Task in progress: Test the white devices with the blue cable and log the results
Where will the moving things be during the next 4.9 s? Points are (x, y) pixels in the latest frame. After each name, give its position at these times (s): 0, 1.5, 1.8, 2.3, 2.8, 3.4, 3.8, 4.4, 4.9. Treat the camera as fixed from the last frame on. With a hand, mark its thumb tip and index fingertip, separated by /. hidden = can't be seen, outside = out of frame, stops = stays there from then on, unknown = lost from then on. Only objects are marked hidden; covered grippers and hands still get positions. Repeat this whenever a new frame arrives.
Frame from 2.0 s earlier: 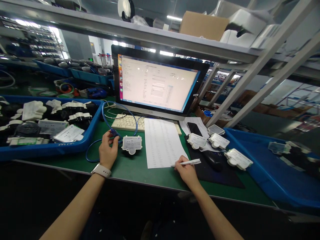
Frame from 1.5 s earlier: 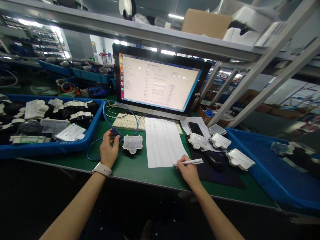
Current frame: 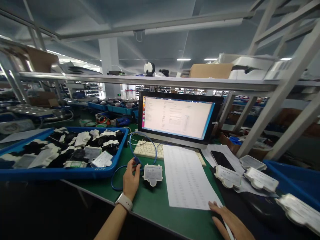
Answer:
white pen: (227, 229) (224, 204) (226, 203) (227, 203) (231, 206) stops
right hand: (213, 221)/(209, 207) (209, 201)/(205, 199) (209, 201)/(208, 201) (210, 200)/(210, 202) (214, 203)/(218, 210) stops

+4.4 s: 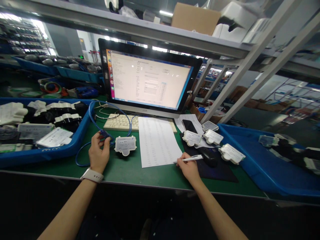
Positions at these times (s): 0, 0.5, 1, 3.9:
white pen: (189, 159) (190, 158) (189, 159) (188, 171)
paper log sheet: (158, 141) (158, 141) (158, 141) (159, 151)
blue cable: (103, 135) (103, 135) (103, 134) (99, 143)
left hand: (110, 138)/(103, 132) (110, 138)/(102, 132) (110, 139)/(102, 132) (111, 155)/(112, 142)
right hand: (178, 160)/(181, 165) (178, 159)/(181, 164) (179, 159)/(181, 163) (178, 171)/(179, 160)

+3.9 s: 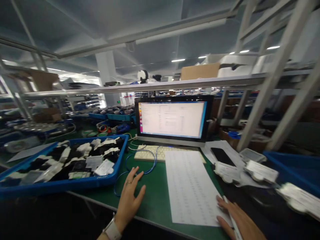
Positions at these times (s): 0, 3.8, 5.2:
white pen: (234, 221) (225, 206) (225, 206)
paper log sheet: (190, 187) (194, 211) (192, 204)
left hand: (143, 185)/(144, 172) (176, 206)/(171, 184) (157, 189)/(157, 176)

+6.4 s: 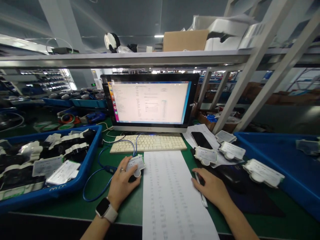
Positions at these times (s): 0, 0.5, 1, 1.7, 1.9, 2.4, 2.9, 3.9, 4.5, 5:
white pen: (201, 189) (202, 181) (214, 175) (215, 180) stops
left hand: (137, 174)/(137, 167) (137, 174)/(137, 167) (137, 174)/(137, 167) (137, 177)/(138, 169) (137, 178)/(138, 170) (137, 178)/(138, 170) (136, 178)/(138, 170) (137, 178)/(138, 170) (137, 178)/(137, 170) (107, 166)/(106, 176)
right hand: (195, 178)/(192, 172) (198, 170)/(193, 163) (198, 169)/(200, 170) (205, 166)/(201, 173) stops

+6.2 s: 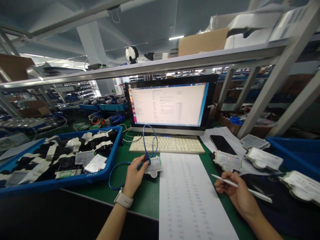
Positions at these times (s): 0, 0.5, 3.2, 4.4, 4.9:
white pen: (241, 188) (266, 200) hidden (204, 195) (208, 199)
paper log sheet: (189, 196) (189, 196) (189, 196) (180, 180) (180, 183)
blue cable: (146, 159) (145, 160) (146, 162) (129, 151) (130, 150)
left hand: (147, 162)/(147, 156) (147, 165)/(146, 158) (146, 166)/(149, 160) (135, 153)/(133, 151) (136, 154)/(134, 152)
right hand: (231, 172)/(223, 179) (269, 186)/(237, 177) unknown

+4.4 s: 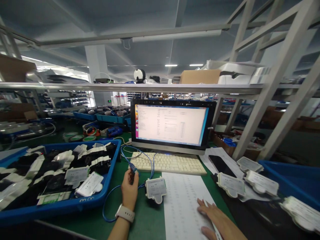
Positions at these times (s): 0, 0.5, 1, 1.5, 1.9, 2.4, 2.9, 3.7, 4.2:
white pen: (214, 225) (218, 231) (223, 237) outside (224, 192) (211, 181) stops
paper log sheet: (189, 207) (190, 210) (191, 214) (193, 218) (199, 231) stops
blue cable: (133, 169) (134, 168) (134, 169) (128, 176) (130, 181) stops
left hand: (138, 172)/(135, 169) (139, 173)/(136, 170) (139, 173)/(136, 170) (135, 173)/(123, 167) (138, 173)/(127, 165) (139, 173)/(130, 165) stops

